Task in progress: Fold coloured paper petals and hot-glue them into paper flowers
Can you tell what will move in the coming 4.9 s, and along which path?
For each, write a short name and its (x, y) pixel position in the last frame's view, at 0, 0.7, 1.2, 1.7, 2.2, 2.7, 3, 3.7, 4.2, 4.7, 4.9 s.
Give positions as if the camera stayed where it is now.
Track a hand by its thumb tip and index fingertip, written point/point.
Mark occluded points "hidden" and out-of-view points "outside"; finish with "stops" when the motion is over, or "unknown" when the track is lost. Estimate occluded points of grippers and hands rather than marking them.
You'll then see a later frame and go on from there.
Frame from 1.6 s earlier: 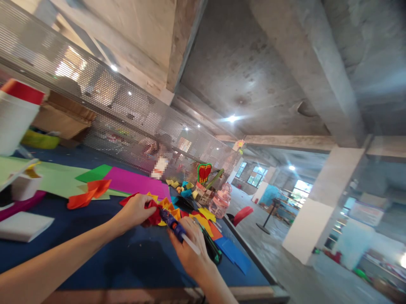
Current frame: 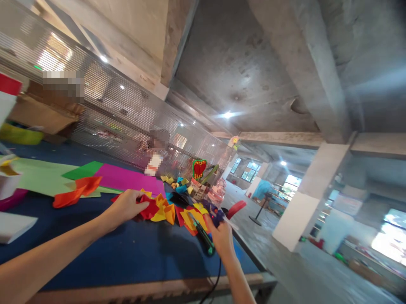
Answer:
dark blue hot glue gun: (216, 216) (227, 234) stops
left hand: (152, 204)/(150, 206) (151, 206)/(149, 205) (154, 204)/(152, 206) (151, 208)/(152, 211) (147, 212)/(148, 215) (142, 210)/(145, 212) (147, 208)/(146, 211) (146, 206)/(146, 209) (145, 197)/(144, 196) (145, 200)/(145, 197) (145, 203)/(147, 199)
right hand: (208, 215)/(209, 210) (227, 244)/(233, 247) (163, 198)/(158, 201) (156, 208)/(154, 210) (150, 215)/(149, 213) (148, 211)/(147, 213) (150, 210)/(149, 212) (151, 210)/(147, 210) (155, 198)/(147, 207) unknown

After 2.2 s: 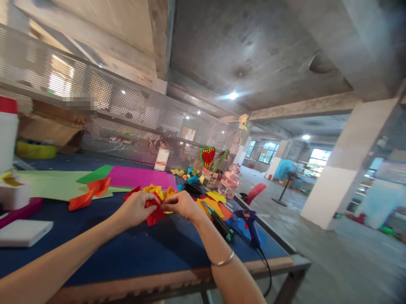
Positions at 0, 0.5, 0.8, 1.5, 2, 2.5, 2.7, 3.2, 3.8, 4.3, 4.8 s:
left hand: (157, 206)/(159, 208) (151, 204)/(156, 206) (156, 202)/(156, 205) (155, 201)/(156, 203) (152, 192)/(152, 191) (153, 195)/(153, 192) (154, 198)/(155, 194) (151, 193)/(151, 194) (153, 197)/(157, 198) (155, 200)/(159, 202) (153, 200)/(155, 201)
right hand: (159, 208)/(159, 207) (158, 205)/(158, 207) (160, 203)/(159, 206) (160, 203)/(157, 204) (163, 192)/(157, 202) unknown

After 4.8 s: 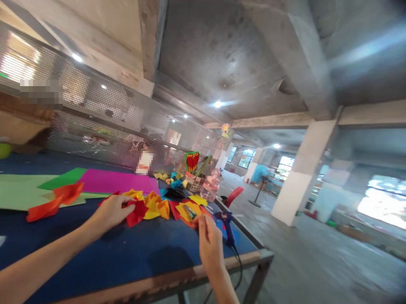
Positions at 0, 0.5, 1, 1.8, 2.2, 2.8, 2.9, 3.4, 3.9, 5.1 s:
dark blue hot glue gun: (225, 220) (226, 219) (212, 202) (148, 211) (148, 212) (146, 212) (147, 212) (148, 212) (150, 212) hidden
left hand: (134, 205)/(136, 206) (135, 204)/(136, 207) (135, 202)/(137, 205) (128, 195)/(131, 200) (129, 196)/(132, 201) (130, 195)/(132, 202) (129, 195)/(132, 202) (128, 196)/(131, 201) (128, 196)/(130, 201) (129, 197)/(129, 197)
right hand: (202, 216)/(195, 223) (223, 221)/(224, 223) (206, 207)/(204, 210) (151, 217)/(150, 217) (153, 218)/(151, 217) (151, 219)/(150, 218) (151, 219)/(150, 218) (154, 219)/(152, 219) (155, 220)/(153, 219) unknown

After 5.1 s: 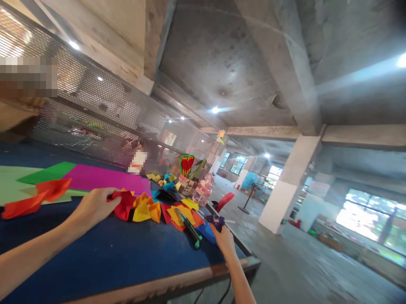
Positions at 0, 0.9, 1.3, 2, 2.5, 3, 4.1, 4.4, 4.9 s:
left hand: (119, 196)/(119, 196) (125, 202)/(128, 204) (129, 202)/(129, 205) (129, 204)/(129, 206) (126, 204)/(127, 207) (126, 205)/(131, 208) (127, 209)/(132, 210) (122, 208)/(125, 213) (126, 209)/(129, 213)

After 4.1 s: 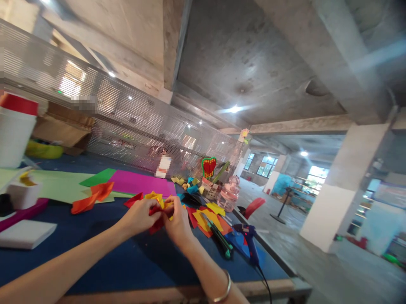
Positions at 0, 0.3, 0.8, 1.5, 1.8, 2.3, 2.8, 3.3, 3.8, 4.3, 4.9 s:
dark blue hot glue gun: (247, 232) (247, 232) (247, 232) (247, 232) (247, 232) (247, 232) (247, 232) (247, 232) (247, 232) (247, 232) (231, 226)
left hand: (156, 212)/(161, 213) (152, 210)/(155, 215) (156, 212)/(158, 216) (157, 204)/(158, 205) (152, 213)/(156, 216) (155, 205)/(151, 208) (167, 204)/(166, 206) (162, 208)/(161, 214) (160, 210)/(164, 209) (159, 207)/(160, 206) unknown
right hand: (163, 214)/(165, 203) (161, 218)/(162, 203) (162, 218)/(163, 209) (163, 210)/(162, 212) (163, 214)/(159, 213) (161, 209)/(161, 206) (164, 210)/(163, 209) (167, 209)/(163, 206) (171, 208)/(166, 207) (211, 223)/(204, 215) unknown

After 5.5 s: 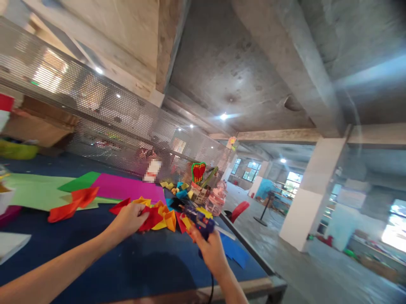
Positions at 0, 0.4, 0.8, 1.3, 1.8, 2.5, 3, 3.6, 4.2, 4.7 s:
dark blue hot glue gun: (200, 223) (174, 223) (172, 223) (172, 224) (170, 225) (172, 226) (170, 226) (170, 227) (172, 228) (229, 226)
left hand: (152, 213)/(150, 220) (148, 213)/(146, 221) stops
right hand: (194, 227)/(190, 232) (168, 231)/(166, 227) (167, 230)/(167, 227) (168, 231)/(168, 226) (166, 234)/(166, 228) (168, 235)/(167, 230) (166, 234)/(166, 226) (166, 235)/(166, 227) (167, 236)/(167, 227) (224, 229)/(223, 225)

